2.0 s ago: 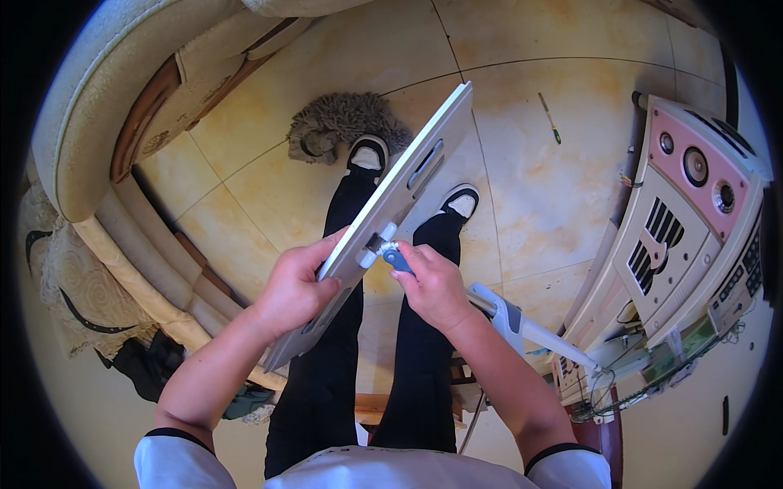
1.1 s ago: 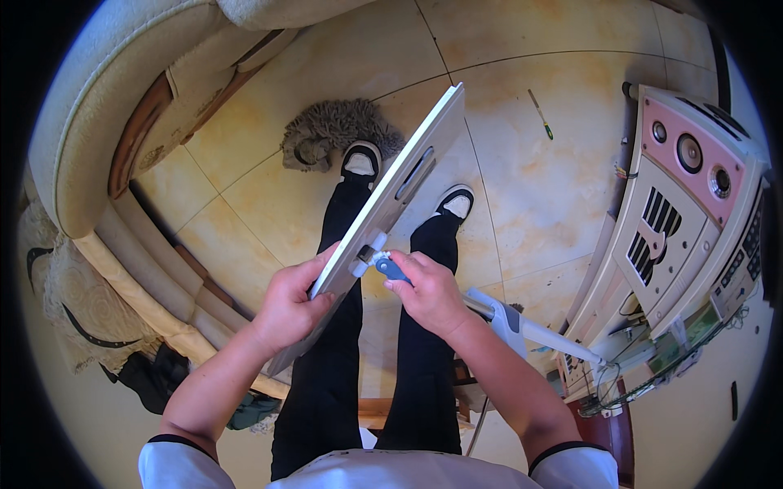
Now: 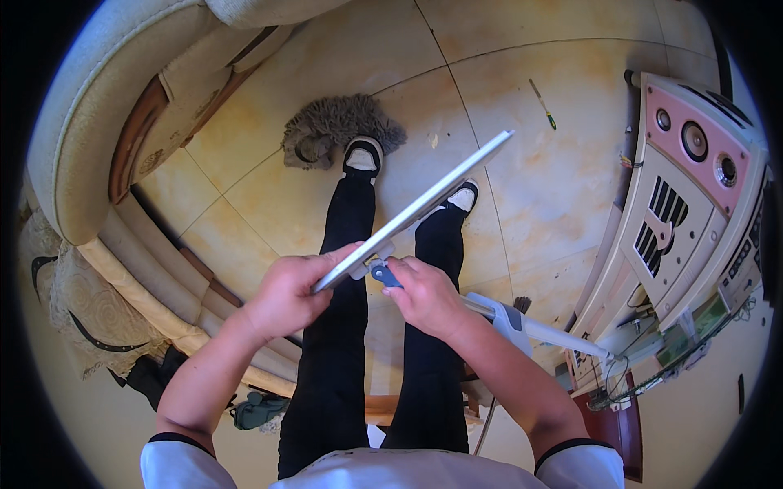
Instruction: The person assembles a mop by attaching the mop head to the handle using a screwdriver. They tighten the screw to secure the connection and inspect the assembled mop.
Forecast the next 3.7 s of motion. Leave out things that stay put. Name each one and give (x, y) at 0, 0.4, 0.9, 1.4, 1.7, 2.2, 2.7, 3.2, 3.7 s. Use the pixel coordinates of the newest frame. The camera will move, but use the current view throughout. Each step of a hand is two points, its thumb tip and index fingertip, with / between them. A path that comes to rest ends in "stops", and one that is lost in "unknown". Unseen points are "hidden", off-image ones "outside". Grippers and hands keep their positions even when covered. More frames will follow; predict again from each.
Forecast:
flat grey mop head plate: (373, 242) (377, 243) (376, 246) (375, 244) (360, 240) (380, 234) (383, 225) (379, 224) (390, 226)
left hand: (323, 294)/(357, 247) (336, 285)/(361, 240) (332, 283)/(368, 239) (329, 283)/(364, 239) (337, 274)/(347, 211) (375, 286)/(379, 264) (378, 288)/(382, 264) (383, 287)/(376, 275) (391, 291)/(387, 275)
right hand: (388, 292)/(388, 264) (393, 286)/(399, 262) (396, 290)/(397, 268) (393, 297)/(391, 266) (392, 295)/(388, 267) (395, 286)/(392, 274) (399, 277)/(394, 290) (401, 276)/(399, 291) (404, 273)/(403, 292)

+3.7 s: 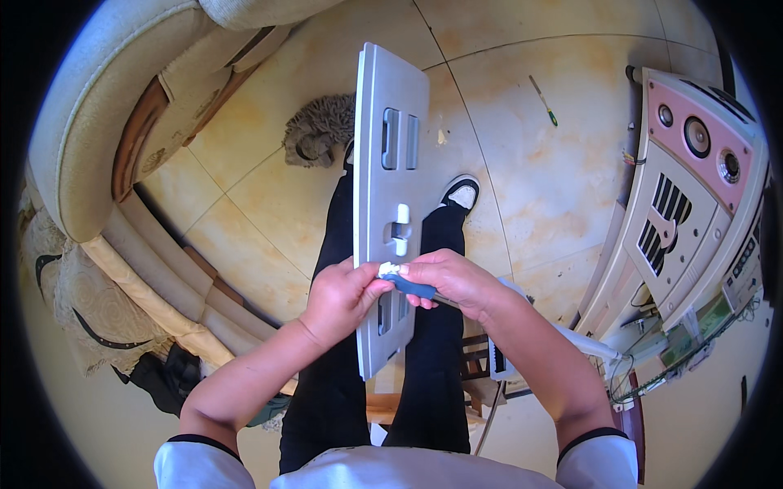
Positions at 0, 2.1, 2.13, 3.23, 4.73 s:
flat grey mop head plate: (388, 222) (375, 232) (371, 228) (369, 225) (374, 214)
mop handle with blue tip and wringer: (516, 318) (506, 321) (506, 321) (508, 308) (487, 272)
left hand: (389, 287)/(385, 271) (337, 295)/(347, 232) (339, 298)/(344, 235) (331, 295)/(370, 267) (359, 251)/(375, 239)
right hand: (402, 269)/(400, 288) (394, 255)/(401, 272) (394, 254)/(400, 271) (394, 246)/(396, 259) (393, 203)/(397, 212)

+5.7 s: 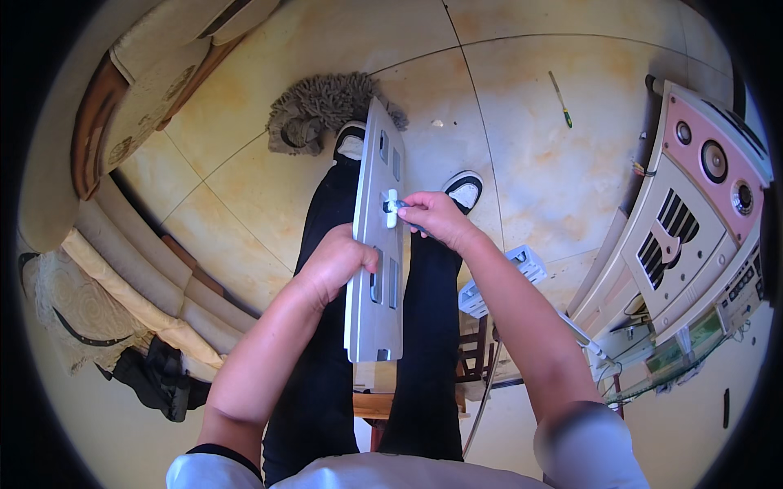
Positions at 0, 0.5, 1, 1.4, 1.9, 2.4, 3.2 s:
flat grey mop head plate: (378, 220) (392, 220) (390, 214) (388, 200) (388, 191) (388, 204) (412, 162)
mop handle with blue tip and wringer: (509, 274) (518, 278) (520, 279) (523, 270) (524, 282) (522, 284) (524, 288)
left hand: (374, 265)/(383, 246) (394, 267)/(391, 251) (392, 270)/(391, 258) (382, 251)/(382, 236) (364, 240)/(369, 220) (373, 259)/(373, 229) (368, 222)/(358, 188)
right hand: (399, 210)/(399, 213) (403, 214)/(410, 217) (399, 210)/(409, 211) (392, 195)/(401, 204) (409, 202)/(413, 214) (420, 215)/(412, 217) (443, 213)/(429, 216)

